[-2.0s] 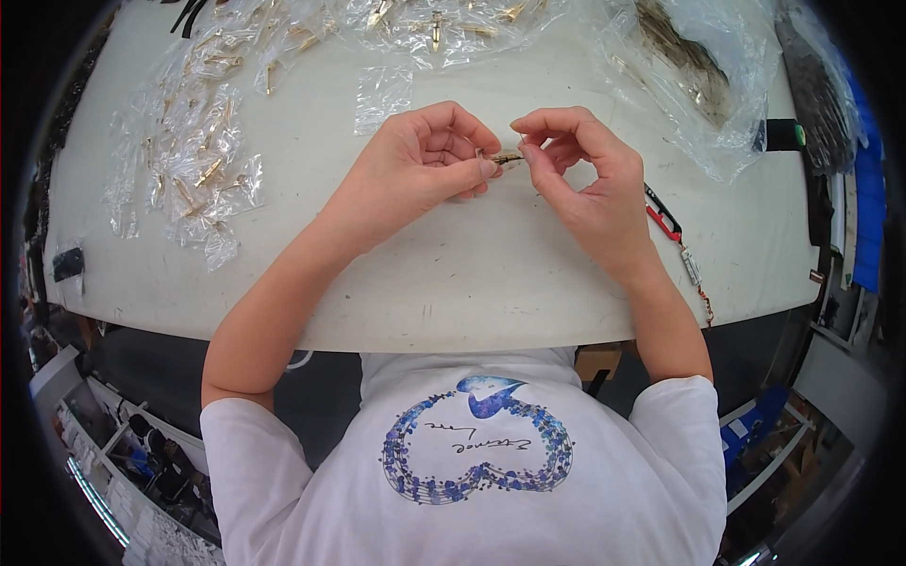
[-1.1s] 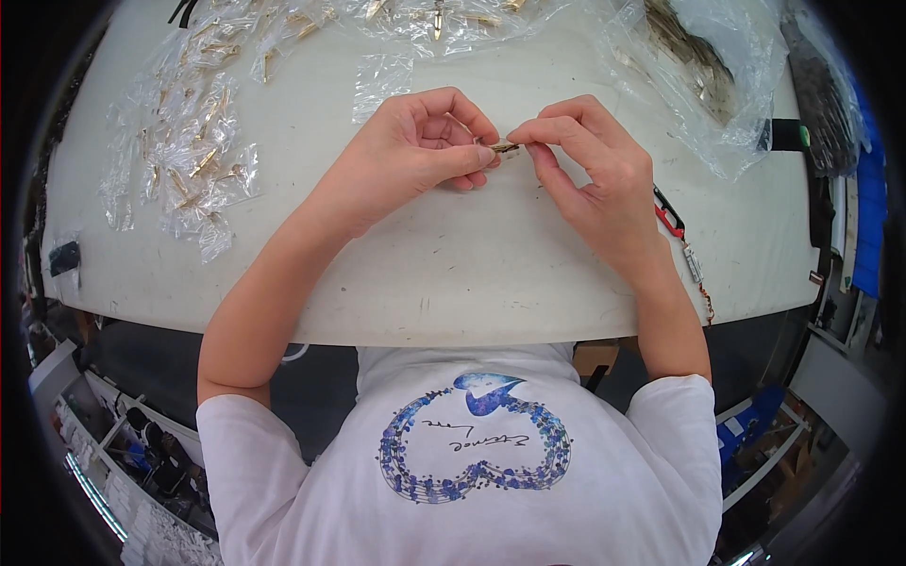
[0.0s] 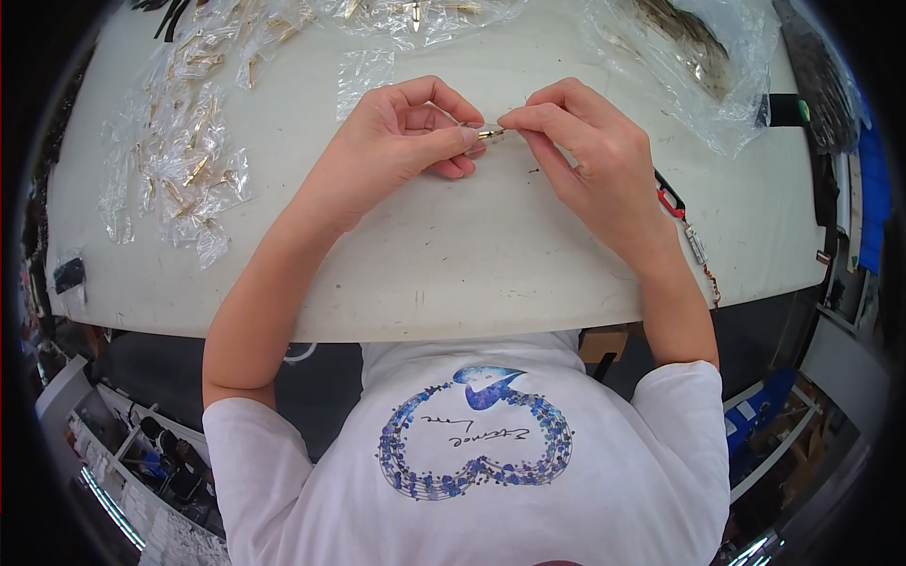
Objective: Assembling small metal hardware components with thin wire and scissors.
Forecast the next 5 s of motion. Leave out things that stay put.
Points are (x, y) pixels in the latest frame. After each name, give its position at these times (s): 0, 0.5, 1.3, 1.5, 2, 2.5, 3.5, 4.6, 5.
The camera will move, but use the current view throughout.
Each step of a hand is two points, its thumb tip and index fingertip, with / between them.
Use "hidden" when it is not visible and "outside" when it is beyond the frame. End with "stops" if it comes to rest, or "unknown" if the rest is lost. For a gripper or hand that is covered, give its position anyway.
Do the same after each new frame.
gold metal hardware piece: (483, 134) (485, 133) (488, 133) (485, 127) (480, 114) (488, 113) (501, 139) (487, 106) (488, 98)
thin dark wire: (498, 132) (503, 129) (500, 129) (497, 127) (504, 94) (498, 107) (518, 123) (504, 125) (500, 105)
left hand: (479, 135)/(478, 128) (481, 135)/(478, 128) (477, 135)/(478, 127) (480, 130)/(481, 125) (471, 122)/(470, 116) (476, 127)/(473, 118) (486, 153)/(482, 146) (472, 115)/(467, 111) (473, 108)/(475, 109)
right hand: (532, 132)/(524, 126) (532, 131)/(524, 126) (532, 131)/(520, 123) (526, 132)/(515, 123) (533, 101)/(543, 66) (516, 115)/(511, 98) (535, 101)/(536, 96) (532, 113)/(522, 122) (533, 120)/(521, 105)

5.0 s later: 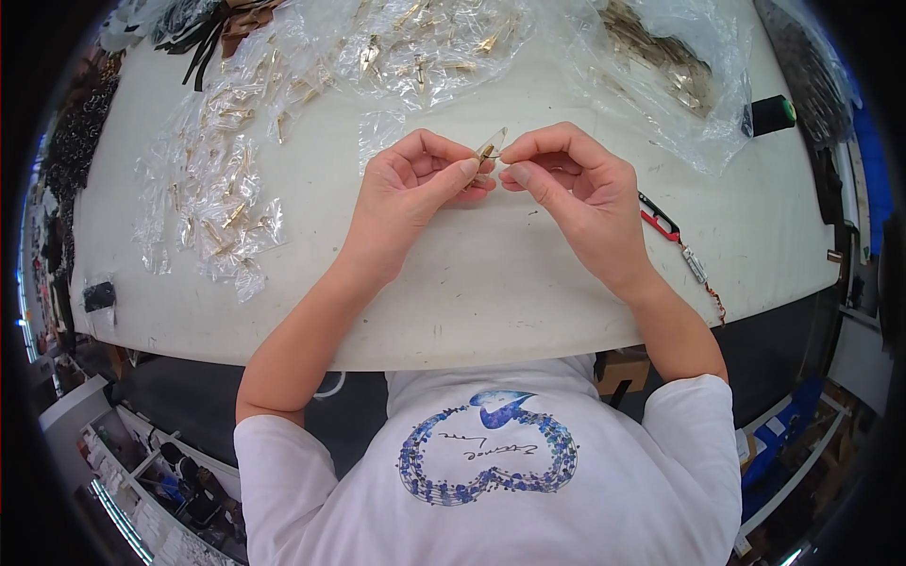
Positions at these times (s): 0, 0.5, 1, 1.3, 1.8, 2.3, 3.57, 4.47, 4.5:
gold metal hardware piece: (486, 151) (487, 156) (493, 178) (485, 168) (480, 161) (485, 160) (489, 193) (488, 164) (487, 162)
thin dark wire: (495, 157) (487, 167) (509, 185) (505, 175) (494, 171) (493, 174) (496, 196) (493, 175) (490, 173)
left hand: (473, 161)/(476, 161) (474, 169)/(472, 158) (487, 188)/(475, 182) (476, 176)/(469, 174) (470, 165)/(471, 160) (473, 170)/(472, 163) (485, 193)/(482, 187) (480, 179)/(474, 172) (479, 175)/(472, 169)
right hand: (523, 169)/(512, 157) (508, 183)/(495, 172) (535, 159)/(525, 151) (528, 165)/(519, 157) (510, 184)/(512, 167) (499, 189)/(520, 176) (505, 180)/(506, 178) stops

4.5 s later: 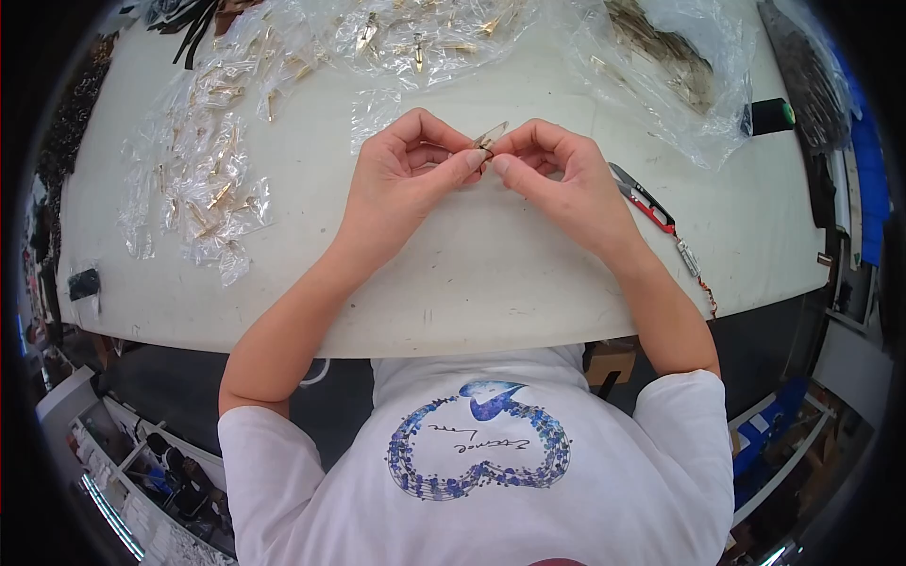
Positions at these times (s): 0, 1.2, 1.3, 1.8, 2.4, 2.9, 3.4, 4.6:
gold metal hardware piece: (484, 144) (481, 158) (481, 167) (490, 165) (487, 169) (482, 175) (484, 164) (473, 169)
thin dark wire: (487, 156) (487, 172) (491, 180) (495, 176) (490, 177) (489, 182) (492, 173) (482, 169)
left hand: (476, 158)/(469, 151) (475, 171)/(464, 164) (479, 179)/(469, 171) (482, 169)/(477, 166) (477, 171)/(472, 169) (481, 175)/(471, 174) (471, 161)/(466, 154) (466, 155)/(469, 154)
right hand: (501, 160)/(499, 160) (509, 148)/(508, 141) (504, 156)/(502, 148) (508, 143)/(503, 149) (512, 145)/(508, 146) (521, 131)/(513, 130) (506, 151)/(500, 148) (508, 168)/(500, 162)

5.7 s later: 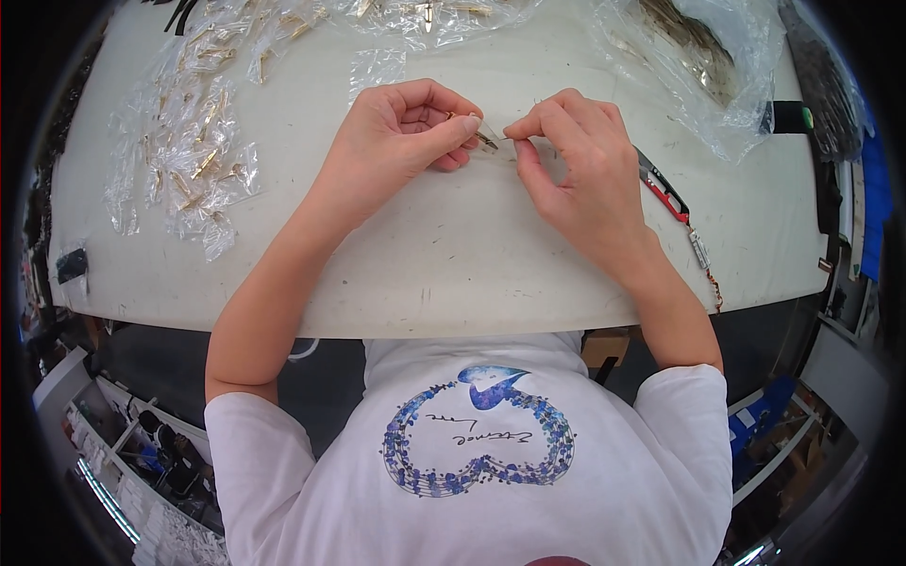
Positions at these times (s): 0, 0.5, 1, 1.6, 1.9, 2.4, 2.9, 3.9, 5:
gold metal hardware piece: (484, 139) (484, 140) (484, 139) (483, 139) (486, 139) (473, 87) (521, 125) (515, 106) (496, 113)
thin dark wire: (497, 137) (498, 137) (498, 137) (498, 137) (496, 140) (506, 85) (510, 96) (518, 118) (527, 122)
right hand: (531, 148)/(526, 139) (531, 148)/(530, 140) (531, 147)/(529, 138) (531, 148)/(529, 139) (526, 143)/(518, 136) (536, 103)/(532, 62) (540, 110)/(529, 100) (527, 123)/(524, 124) (559, 96)/(545, 102)

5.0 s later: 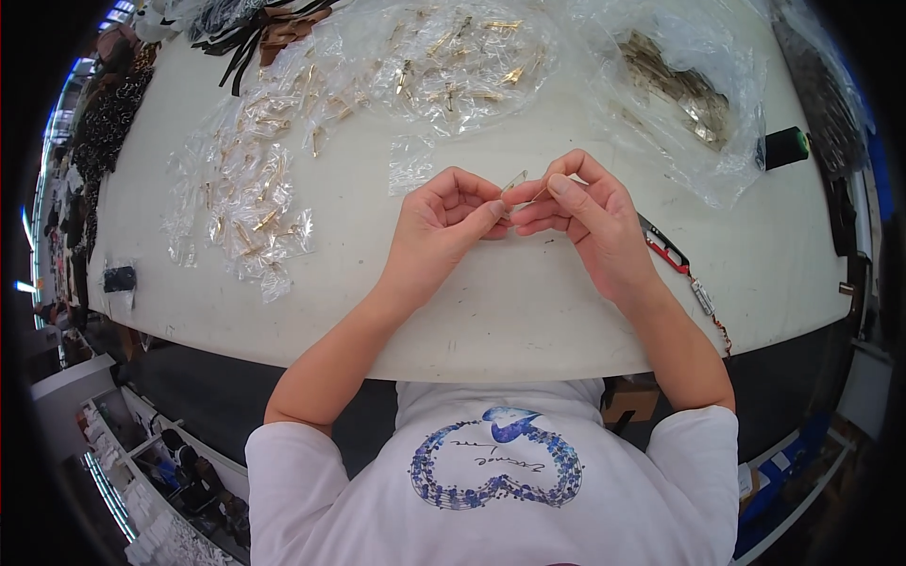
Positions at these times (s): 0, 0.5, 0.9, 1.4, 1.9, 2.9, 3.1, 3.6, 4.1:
gold metal hardware piece: (508, 192) (511, 202) (509, 199) (507, 198) (513, 195) (522, 211) stops
thin dark wire: (532, 200) (520, 217) (516, 213) (512, 209) (516, 206) (526, 199) stops
red and black thread snips: (665, 248) (665, 248) (665, 248) (665, 248) (665, 248) (660, 215) (593, 230) (550, 225) (550, 224)
left hand: (501, 203)/(499, 196) (506, 211)/(499, 209) (501, 208)/(496, 202) (502, 199)/(495, 197) (504, 193)/(501, 196) (516, 223)/(522, 203) (517, 231)/(526, 203) (518, 230)/(531, 199) (519, 232)/(531, 198)
right hand: (554, 177)/(544, 182) (538, 195)/(532, 205) (530, 195)/(528, 208) (534, 193)/(527, 200) (539, 185)/(532, 192) (654, 227)/(650, 210) (596, 231)/(588, 220) (549, 229)/(547, 239) (549, 224)/(541, 246)

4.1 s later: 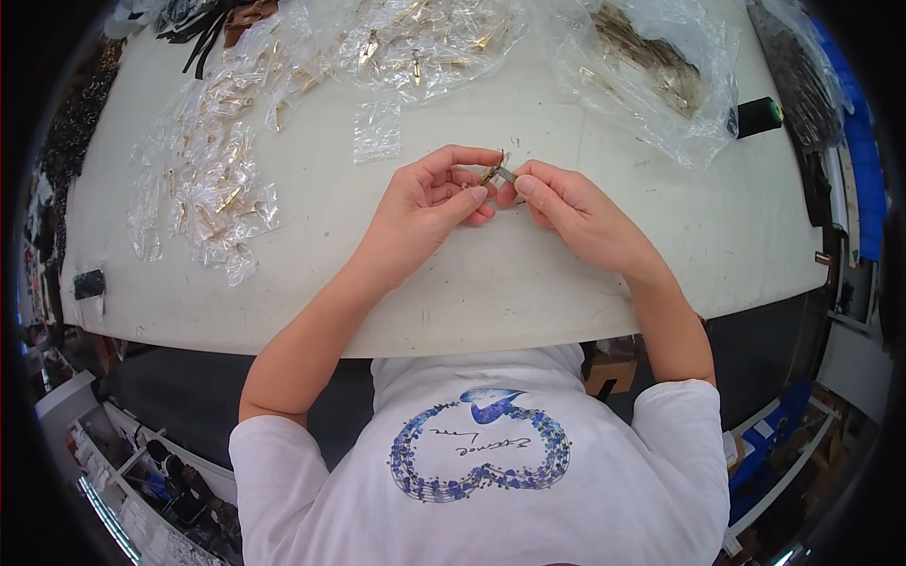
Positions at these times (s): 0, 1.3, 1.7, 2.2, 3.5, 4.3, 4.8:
gold metal hardware piece: (490, 175) (469, 142) (487, 118) (487, 134) (389, 121) hidden hidden
red and black thread snips: (521, 185) (646, 213) stops
small clear plastic bag: (377, 130) (377, 130) (377, 130) (389, 115) (355, 128) hidden hidden
left hand: (489, 192)/(501, 159) (461, 155)/(448, 128) (441, 154)/(431, 117) (387, 139)/(387, 128) (380, 123)/(381, 125) (325, 102)/(333, 94) (368, 199)/(361, 180)
right hand: (520, 183)/(512, 208) (497, 150)/(494, 151) (513, 135)/(513, 133) (506, 147)/(510, 130) (422, 125)/(409, 115) outside unknown

